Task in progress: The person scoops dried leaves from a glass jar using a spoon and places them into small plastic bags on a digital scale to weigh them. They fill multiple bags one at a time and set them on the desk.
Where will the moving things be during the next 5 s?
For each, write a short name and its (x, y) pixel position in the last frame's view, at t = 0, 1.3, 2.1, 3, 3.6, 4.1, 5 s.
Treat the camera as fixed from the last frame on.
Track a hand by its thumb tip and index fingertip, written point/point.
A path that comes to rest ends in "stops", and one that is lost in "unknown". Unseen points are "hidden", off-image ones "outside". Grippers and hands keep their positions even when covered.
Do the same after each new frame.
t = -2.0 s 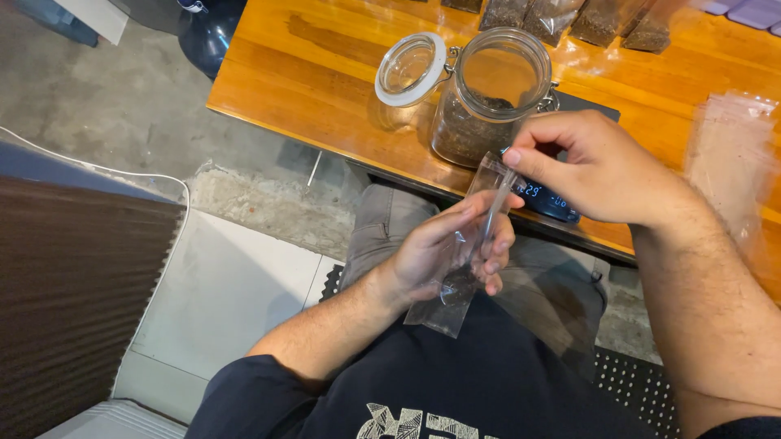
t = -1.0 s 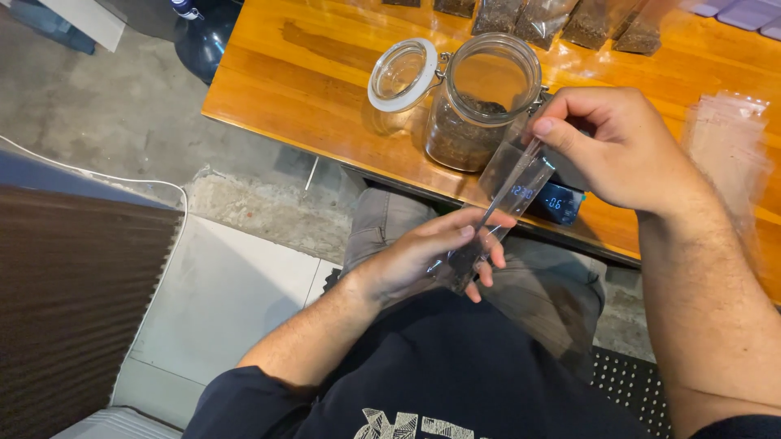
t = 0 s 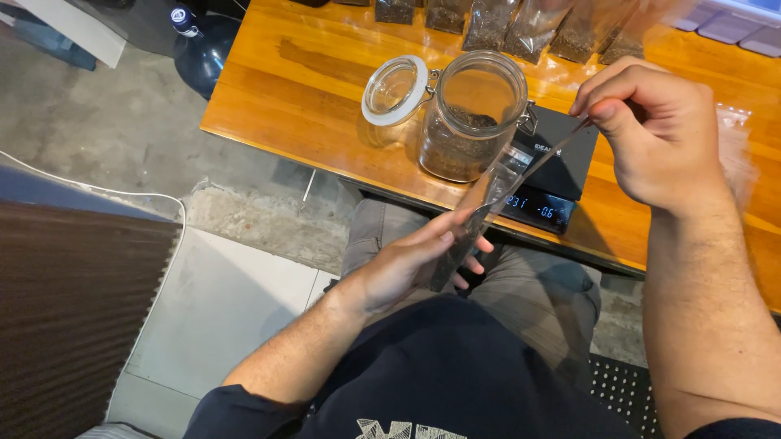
long metal spoon: (541, 161) (510, 88) (575, 50) (524, 131) (516, 154) (533, 139) (514, 82)
small clear plastic bag: (481, 217) (422, 194) (444, 201) (448, 210) (455, 216) (459, 221) (450, 219)
left hand: (452, 237)/(483, 211) (396, 210)/(426, 176) (415, 209)/(447, 183) (417, 226)/(450, 194) (430, 233)/(467, 194) (434, 235)/(471, 198) (428, 228)/(458, 188)
right hand: (590, 98)/(584, 119) (567, 24)/(553, 63) outside (591, 57)/(571, 95) (570, 81)/(560, 122) (603, 56)/(587, 94) (604, 28)/(588, 58)

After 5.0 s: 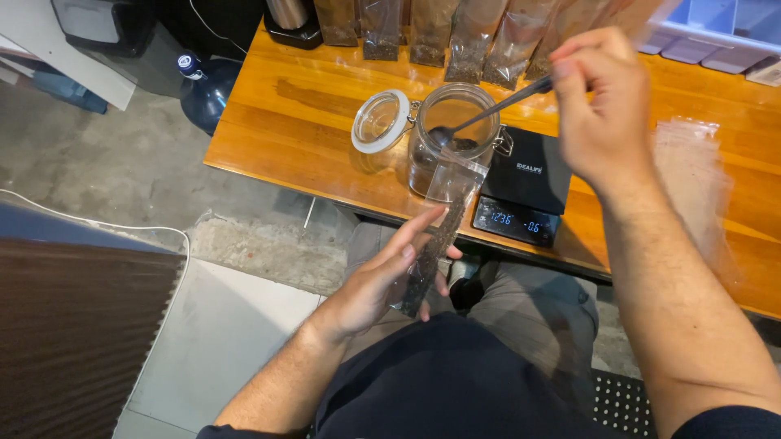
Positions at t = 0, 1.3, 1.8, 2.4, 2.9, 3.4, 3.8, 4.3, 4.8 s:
long metal spoon: (491, 111) (472, 128) stops
small clear plastic bag: (437, 238) (526, 214) (524, 208) (519, 215) (512, 225) (511, 222) (521, 217) (527, 217) (513, 241)
left hand: (414, 247)/(444, 209) (445, 208)/(460, 201) (439, 209)/(456, 204) (438, 218)/(445, 211) (448, 225)/(463, 216) (435, 223)/(458, 221) (443, 235)/(467, 234) (446, 232)/(470, 226) (446, 236)/(462, 235)
right hand: (564, 63)/(554, 88) (609, 218)/(600, 212) (603, 205)/(598, 202) (565, 221)/(569, 200) (560, 235)/(549, 225) (590, 218)/(554, 222) (583, 207)/(569, 203) (590, 210)/(573, 205) (576, 237)/(554, 233)

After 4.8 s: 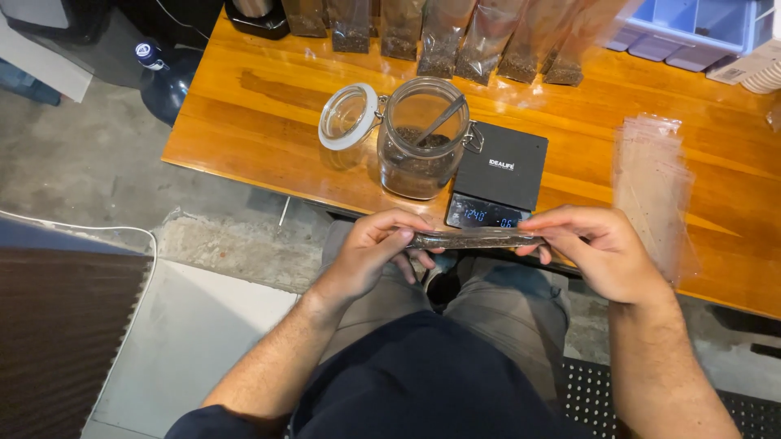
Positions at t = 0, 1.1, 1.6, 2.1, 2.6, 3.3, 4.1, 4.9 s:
small clear plastic bag: (481, 238) (480, 218) (485, 216) (484, 234) (500, 225) (499, 219) (499, 171) (506, 162)
left hand: (413, 233)/(430, 232) (418, 219)/(430, 214) (417, 218)/(427, 212) (419, 231)/(434, 223) (432, 243)/(440, 225) (455, 258)/(456, 258) (463, 200)/(460, 207) (396, 228)/(402, 224)
right hand: (542, 233)/(522, 229) (531, 219)/(526, 212) (535, 209)/(528, 206) (547, 230)/(541, 225) (552, 231)/(548, 222) (542, 182)/(538, 179) (538, 128)/(536, 121) (552, 145)/(554, 149)

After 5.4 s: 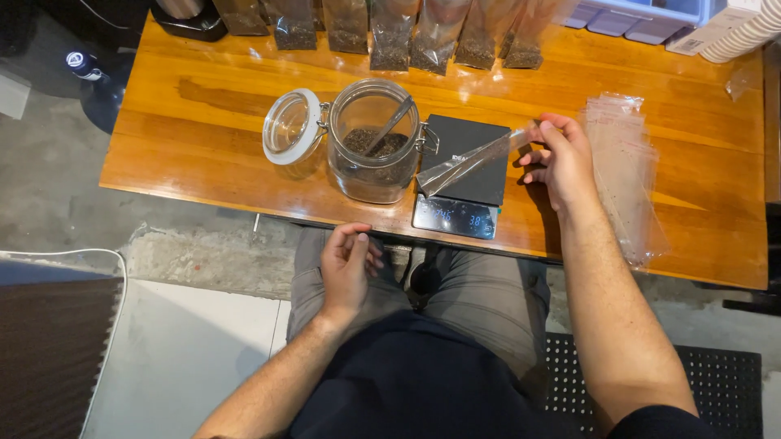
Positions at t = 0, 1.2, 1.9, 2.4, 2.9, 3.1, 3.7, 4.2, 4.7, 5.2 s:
long metal spoon: (388, 127) (388, 127) (388, 127) (388, 127) (360, 135) (374, 126) (414, 99) (454, 83) (454, 94) (437, 119)
small clear plastic bag: (473, 160) (477, 174) (488, 164) (380, 221) (338, 222) (333, 225) (346, 226) (359, 231) (369, 233) (373, 236)
left hand: (361, 234)/(367, 228) (406, 281)/(405, 258) (389, 269)/(387, 257) (391, 244)/(409, 242) (357, 240)/(345, 248) (359, 244)/(338, 244) (361, 243)/(356, 238) (370, 246)/(367, 242) (381, 250)/(378, 243) (381, 250)/(389, 226)
right hand: (544, 124)/(542, 120) (556, 159)/(571, 158) (546, 143)/(579, 112) (399, 180)/(386, 133) (353, 127)/(352, 121) (343, 128)/(343, 128) (433, 46)/(422, 70) (506, 38)/(491, 51) (508, 40)/(496, 52) (472, 54)/(465, 77)

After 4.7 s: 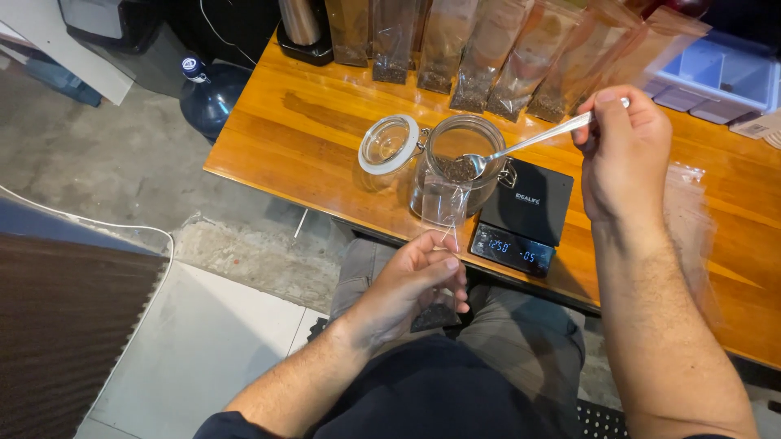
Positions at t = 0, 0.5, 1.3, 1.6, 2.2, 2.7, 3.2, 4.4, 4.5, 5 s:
long metal spoon: (537, 139) (520, 158) (536, 134) (492, 145) (473, 163) stops
small clear plastic bag: (441, 248) (443, 251) (443, 246) (444, 248) (512, 250) (523, 238) (571, 198) (553, 193) stops
left hand: (458, 262)/(455, 255) (459, 261)/(465, 243) (459, 257)/(463, 242) (461, 263)/(462, 245) (480, 268)/(530, 269) (508, 299)/(519, 285) (483, 289)/(488, 288) (453, 291)/(451, 293) stops
right hand: (599, 100)/(588, 109) (569, 108)/(557, 126) (610, 91)/(595, 108) (558, 120)/(555, 108) (555, 219)/(558, 188) (594, 220)/(639, 156) (586, 214)/(585, 208) (618, 220)/(634, 219) (622, 212)/(646, 219) (597, 220)/(627, 218)

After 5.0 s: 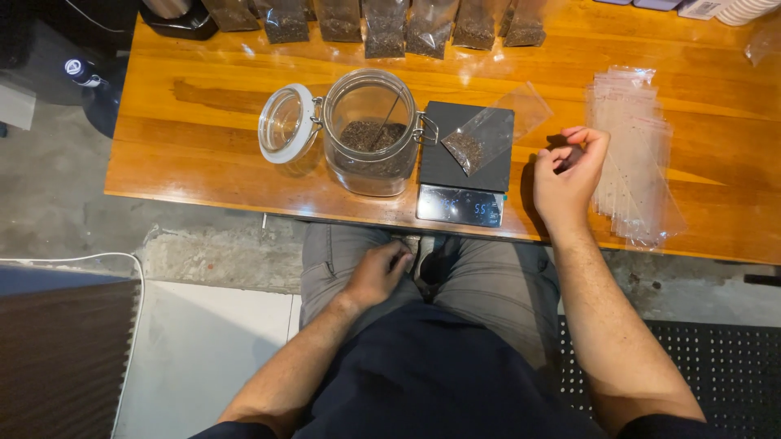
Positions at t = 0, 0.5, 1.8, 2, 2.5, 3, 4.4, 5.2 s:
long metal spoon: (386, 123) (386, 123) (381, 124) (384, 124) (367, 128) hidden (439, 78) (442, 82)
small clear plastic bag: (493, 130) (503, 128) (338, 216) (337, 215) (342, 212) (346, 208) (353, 211) (364, 218)
left hand: (408, 255)/(412, 256) (404, 263)/(407, 245) (343, 239)/(365, 241) (351, 237)/(362, 240) (359, 244)/(356, 248) (359, 245)/(357, 242) (359, 247)/(363, 236) (358, 246)/(375, 234)
right hand: (544, 150)/(573, 142) (550, 121)/(548, 103) (396, 99)/(395, 94) (391, 106)/(395, 91) (359, 105)/(373, 112) (358, 144)/(351, 141) (510, 8)/(485, 29) (531, 4)/(504, 23)

